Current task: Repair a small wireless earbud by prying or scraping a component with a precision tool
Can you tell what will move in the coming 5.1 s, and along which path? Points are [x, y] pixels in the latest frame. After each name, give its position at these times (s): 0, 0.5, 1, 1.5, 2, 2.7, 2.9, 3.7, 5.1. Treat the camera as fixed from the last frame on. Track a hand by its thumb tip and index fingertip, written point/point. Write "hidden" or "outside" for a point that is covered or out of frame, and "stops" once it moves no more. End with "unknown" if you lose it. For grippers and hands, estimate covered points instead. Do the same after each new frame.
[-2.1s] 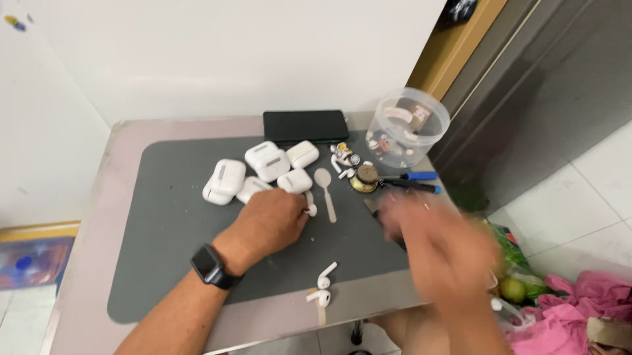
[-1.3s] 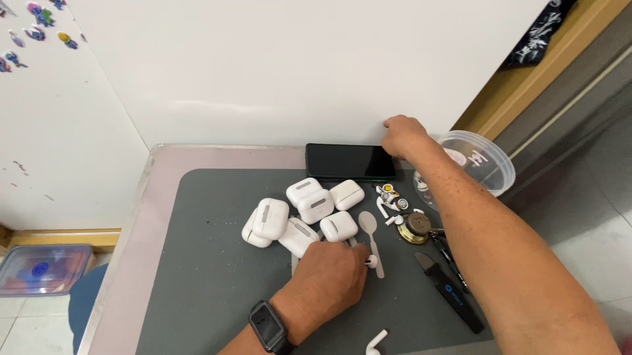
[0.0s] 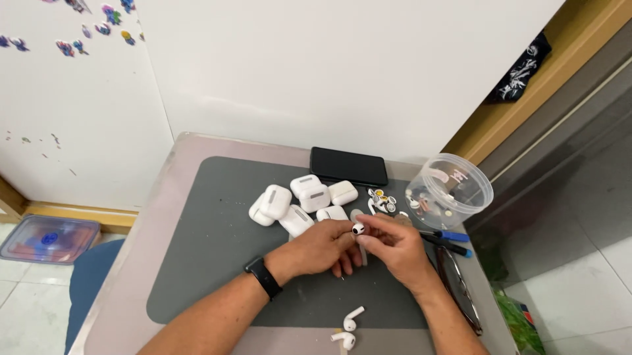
left hand: [356, 236]/[364, 247] [356, 229]/[359, 221] [359, 229]/[361, 222] [357, 230]/[357, 239] [363, 232]/[368, 221] [363, 228]/[366, 222] [361, 226]/[362, 224] [361, 230]/[366, 236] [362, 227]/[368, 220]
right hand: [359, 239]/[359, 216] [362, 236]/[363, 217] [364, 231]/[362, 214] [364, 232]/[358, 219] [368, 227]/[354, 231] [370, 226]/[354, 238] [369, 225]/[357, 242] [357, 242]/[362, 260] [367, 223]/[357, 238]

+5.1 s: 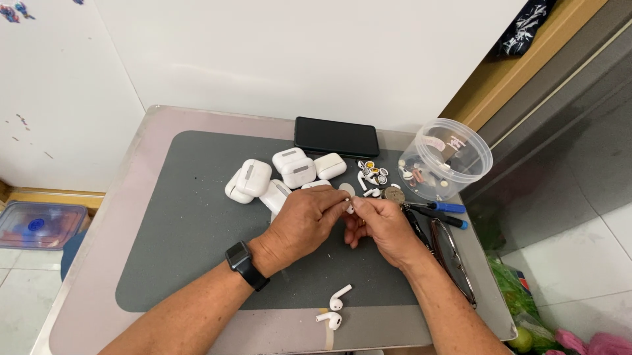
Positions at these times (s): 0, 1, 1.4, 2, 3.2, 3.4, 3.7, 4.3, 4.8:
white earbud with yellow inner part: [350, 207] [353, 199] [357, 196] [348, 203] stops
left hand: [346, 203]/[353, 196] [355, 210]/[360, 190] [355, 206]/[363, 186] [344, 209]/[349, 193] [349, 216]/[349, 203] [348, 213]/[347, 202] [344, 210]/[344, 198] [345, 208]/[351, 192] [347, 204]/[351, 192]
right hand: [353, 199]/[344, 215] [354, 208]/[357, 187] [361, 200]/[359, 187] [346, 215]/[350, 191] [350, 207]/[348, 193] [350, 206]/[348, 193] [352, 205]/[349, 191] [352, 203]/[344, 194] [353, 203]/[342, 196]

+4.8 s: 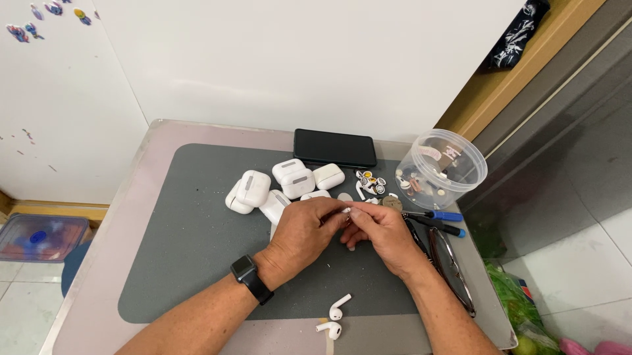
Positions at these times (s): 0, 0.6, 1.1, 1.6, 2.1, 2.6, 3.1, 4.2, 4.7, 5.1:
white earbud with yellow inner part: [347, 210] [346, 211] [342, 213] [340, 214] [340, 214] [346, 229] [348, 243] stops
black-handled pry blade: hidden hidden hidden hidden hidden [415, 263] [404, 266] [366, 271] [358, 265] [364, 268]
left hand: [345, 213]/[348, 201] [343, 210]/[346, 203] [338, 204]/[341, 208] [336, 203]/[339, 210] [337, 206]/[339, 211] [346, 219]/[340, 232] [350, 234]/[338, 243] [350, 234]/[336, 242] stops
right hand: [351, 212]/[340, 205] [347, 222]/[344, 202] [343, 220]/[338, 202] [338, 225]/[335, 204] [338, 221]/[336, 205] [412, 253]/[418, 243] [400, 275]/[412, 254] [365, 281]/[368, 251] [361, 278]/[361, 250] [366, 279]/[368, 251]

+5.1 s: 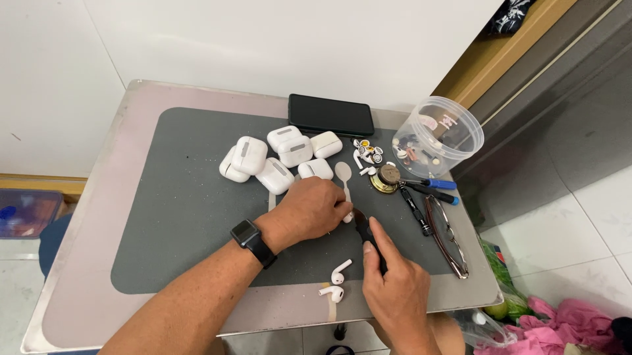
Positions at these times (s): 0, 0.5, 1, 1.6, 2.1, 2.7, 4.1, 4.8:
white earbud with yellow inner part: [348, 217] [347, 216] [351, 214] [360, 217] [371, 215] stops
black-handled pry blade: [368, 238] [369, 235] [373, 216] hidden hidden hidden hidden hidden
left hand: [350, 203]/[332, 215] [349, 201]/[328, 214] [351, 200]/[333, 214] [361, 206]/[349, 222] [365, 208]/[352, 221] [363, 206]/[364, 217] [362, 213]/[371, 213] [364, 216]/[371, 215]
right hand: [370, 248]/[372, 221] [370, 242]/[375, 218] [354, 226]/[363, 199] [364, 223]/[363, 206] [379, 217]/[372, 207] [381, 216]/[375, 204] [386, 214]/[380, 200] [386, 214]/[381, 201]

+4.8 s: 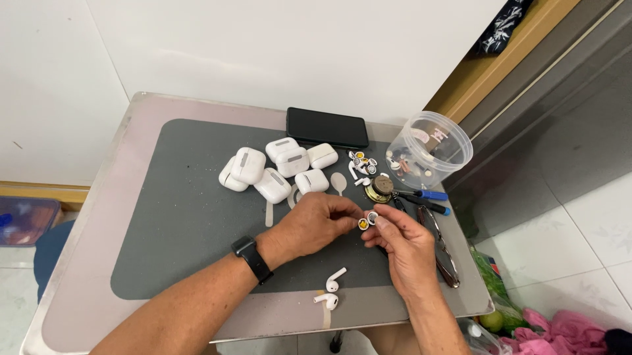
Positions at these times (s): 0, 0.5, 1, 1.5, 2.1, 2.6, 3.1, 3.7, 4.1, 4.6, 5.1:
left hand: [356, 222]/[363, 221] [349, 216]/[360, 220] [349, 216]/[360, 217] [352, 215]/[361, 215] [356, 219]/[363, 217] [357, 218]/[365, 216] [354, 219]/[360, 214] [350, 214]/[355, 210] stops
right hand: [378, 221]/[373, 208] [378, 221]/[375, 207] [372, 224]/[373, 207] [363, 231]/[367, 210] [365, 229]/[365, 214] [360, 233]/[367, 209] [363, 229]/[364, 213] [364, 232]/[370, 206] [370, 228]/[372, 202] [358, 233]/[370, 202] [361, 225]/[365, 206]

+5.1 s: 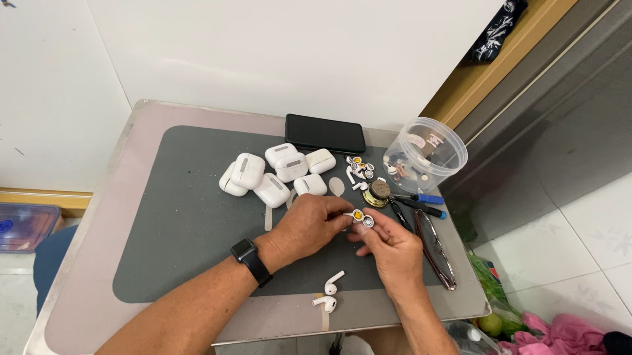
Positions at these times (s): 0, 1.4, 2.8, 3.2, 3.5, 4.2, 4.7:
white earbud with yellow inner part: [360, 217] [358, 216] [359, 225] [371, 198] [367, 167] [368, 174] [368, 174]
white wireless earbud: [333, 284] [333, 284] [333, 284] [333, 284] [333, 284] [335, 239] [349, 222]
left hand: [349, 217]/[353, 215] [344, 215]/[349, 210] [351, 225]/[353, 222] [347, 223]/[352, 218] [354, 267]/[338, 257] [333, 245]/[324, 239] [351, 231]/[355, 220]
right hand: [359, 228]/[363, 209] [363, 228]/[367, 208] [359, 230]/[357, 216] [377, 207]/[374, 197] [371, 169]/[372, 160] [353, 253]/[355, 232] [350, 234]/[349, 245]

